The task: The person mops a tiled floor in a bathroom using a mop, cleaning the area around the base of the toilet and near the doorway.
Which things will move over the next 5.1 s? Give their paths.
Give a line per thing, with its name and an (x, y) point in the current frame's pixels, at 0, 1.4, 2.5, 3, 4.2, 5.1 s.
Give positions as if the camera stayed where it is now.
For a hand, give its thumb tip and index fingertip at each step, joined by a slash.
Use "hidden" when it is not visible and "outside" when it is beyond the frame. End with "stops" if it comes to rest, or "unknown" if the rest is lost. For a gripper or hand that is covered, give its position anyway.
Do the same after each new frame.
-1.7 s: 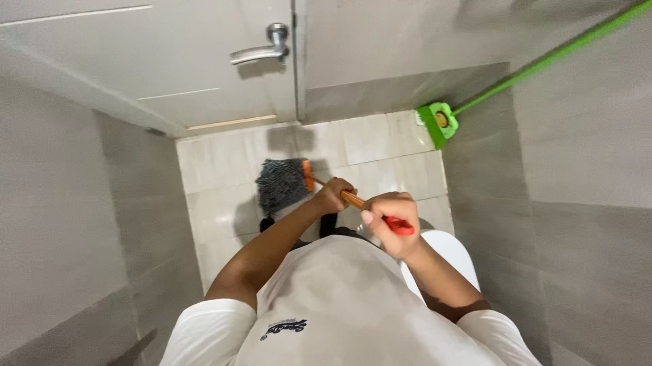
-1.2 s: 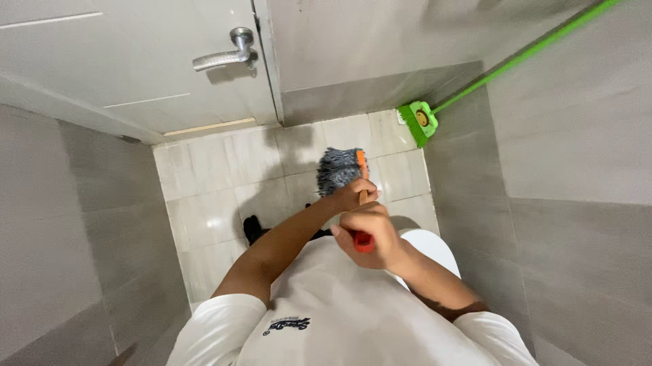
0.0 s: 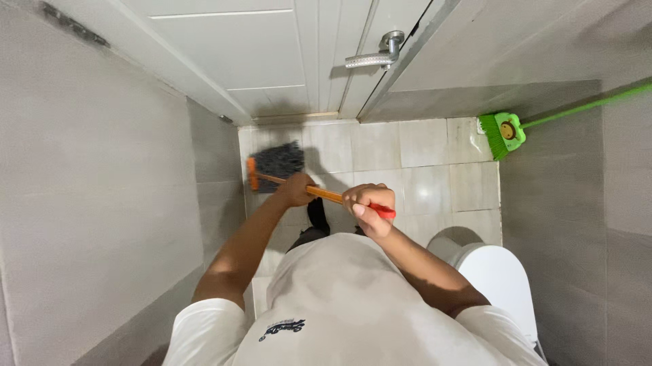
orange-handled mop with gray strings: (279, 181) (511, 150) (345, 165) (264, 184) (270, 212) (304, 305)
left hand: (317, 196)/(312, 196) (511, 175)/(492, 175) (371, 177)/(369, 176) (300, 180)/(296, 177) (308, 354)/(328, 352) outside
right hand: (356, 207)/(372, 213) (552, 184)/(569, 201) (406, 195)/(433, 200) (321, 202)/(339, 197) (290, 236)/(294, 224) (317, 301)/(318, 297)

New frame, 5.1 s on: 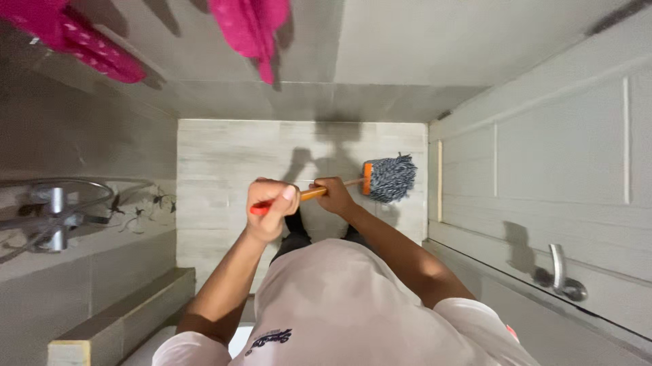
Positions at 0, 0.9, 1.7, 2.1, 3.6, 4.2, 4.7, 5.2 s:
orange-handled mop with gray strings: (350, 183) (200, 199) (343, 207) (403, 212) (162, 248) (189, 246) (355, 240) (402, 253)
left hand: (290, 189)/(277, 213) (289, 226)/(266, 239) (343, 262)/(314, 260) (365, 250)/(348, 255) (217, 282)/(210, 294) (208, 341)/(186, 341) (278, 301)/(276, 299) (334, 288)/(328, 301)
right hand: (315, 191)/(319, 192) (220, 210)/(228, 210) (327, 221)/(330, 217) (370, 217)/(369, 216) (191, 250)/(195, 243) (206, 260)/(209, 253) (327, 244)/(330, 242) (366, 246)/(366, 246)

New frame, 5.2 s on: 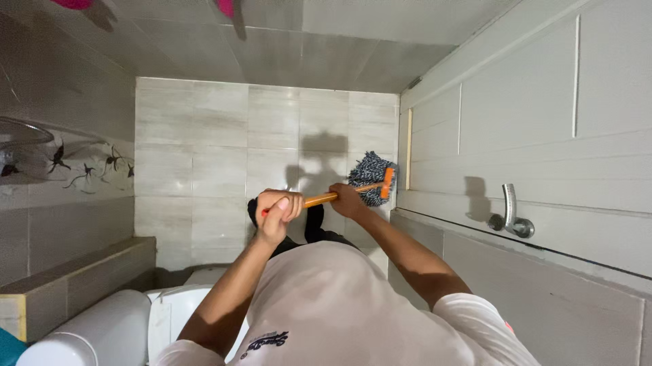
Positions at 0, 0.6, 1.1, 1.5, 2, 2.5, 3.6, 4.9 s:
orange-handled mop with gray strings: (363, 189) (252, 191) (99, 203) (99, 202) (196, 181) (334, 161) (281, 140) (145, 111)
left hand: (285, 200)/(280, 219) (226, 249)/(200, 267) (169, 223)/(155, 241) (186, 243)/(172, 246) (223, 252)/(198, 257) (283, 201)/(277, 209) (203, 135)/(190, 159) (212, 122)/(189, 140)
right hand: (330, 195)/(331, 195) (238, 215)/(249, 214) (137, 212)/(144, 202) (142, 217)/(145, 216) (215, 207)/(224, 204) (317, 186)/(318, 183) (260, 156)/(264, 155) (180, 146)/(192, 146)

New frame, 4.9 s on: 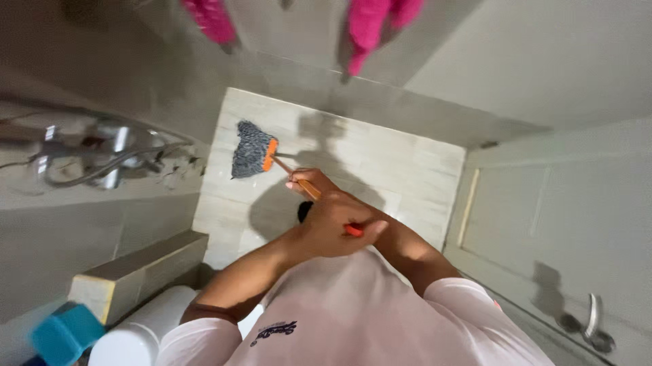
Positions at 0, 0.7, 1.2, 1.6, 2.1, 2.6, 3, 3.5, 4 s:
orange-handled mop with gray strings: (286, 168) (440, 183) (452, 188) (420, 173) (325, 130) (244, 122) (290, 125) (416, 131) (479, 155)
left hand: (381, 223)/(353, 231) (426, 189)/(402, 197) (405, 182)/(394, 184) (363, 141)/(348, 159) (327, 133)/(300, 150) (351, 160)/(328, 170) (397, 162)/(369, 169) (444, 153)/(422, 161) (433, 137)/(416, 146)
right hand: (287, 187)/(296, 187) (392, 189)/(393, 187) (406, 187)/(410, 185) (375, 170)/(377, 166) (296, 158)/(301, 157) (253, 147)/(260, 148) (291, 151)/(295, 149) (380, 162)/(378, 159) (428, 163)/(428, 160)

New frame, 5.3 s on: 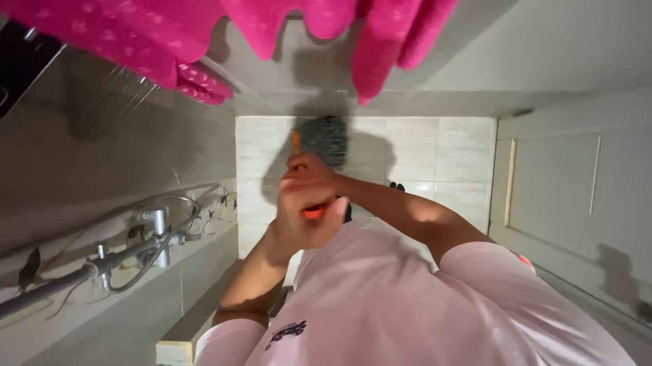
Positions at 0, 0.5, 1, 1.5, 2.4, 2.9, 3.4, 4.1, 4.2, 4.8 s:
orange-handled mop with gray strings: (296, 150) (284, 158) (412, 153) (516, 159) (389, 175) (268, 185) (270, 201) (439, 200) (470, 197) (485, 210)
left hand: (340, 201)/(317, 214) (421, 200)/(386, 210) (500, 210)/(469, 219) (515, 176)/(489, 185) (310, 185)/(301, 207) (307, 220)/(294, 244) (367, 238)/(349, 253) (489, 251)/(456, 265) (494, 245)/(460, 257) (440, 239)/(424, 260)
right hand: (289, 168)/(298, 170) (288, 175)/(297, 175) (391, 178)/(397, 179) (453, 175)/(452, 171) (349, 183)/(349, 184) (274, 201)/(280, 198) (282, 207)/(296, 203) (402, 213)/(408, 208) (416, 210)/(416, 201) (424, 208)/(426, 206)

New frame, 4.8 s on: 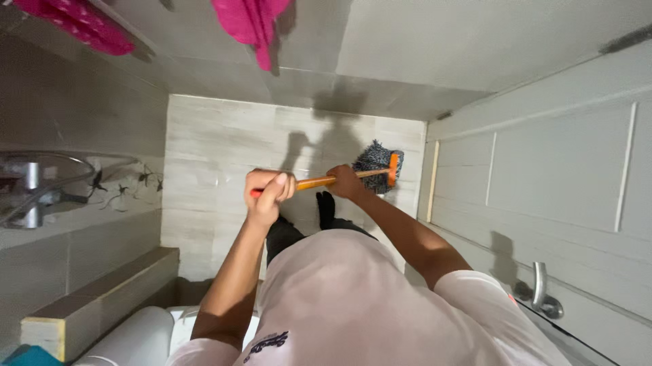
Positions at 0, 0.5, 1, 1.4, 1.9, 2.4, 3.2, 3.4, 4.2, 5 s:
orange-handled mop with gray strings: (365, 174) (251, 180) (123, 209) (140, 201) (282, 170) (355, 177) (190, 233) (141, 262) (117, 287) (151, 237)
left hand: (281, 174)/(270, 198) (195, 226)/(179, 250) (193, 259)/(153, 276) (140, 259)/(115, 281) (217, 200)/(205, 219) (232, 176)/(232, 198) (34, 298)/(59, 324) outside (180, 256)/(172, 253) (193, 196)/(192, 198)
right hand: (328, 183)/(330, 181) (236, 206)/(246, 206) (158, 224)/(180, 220) (172, 220)/(178, 220) (273, 190)/(277, 188) (316, 182)/(320, 179) (191, 243)/(194, 243) (156, 274)/(159, 269) (5, 342)/(59, 307) (84, 159)/(110, 148)

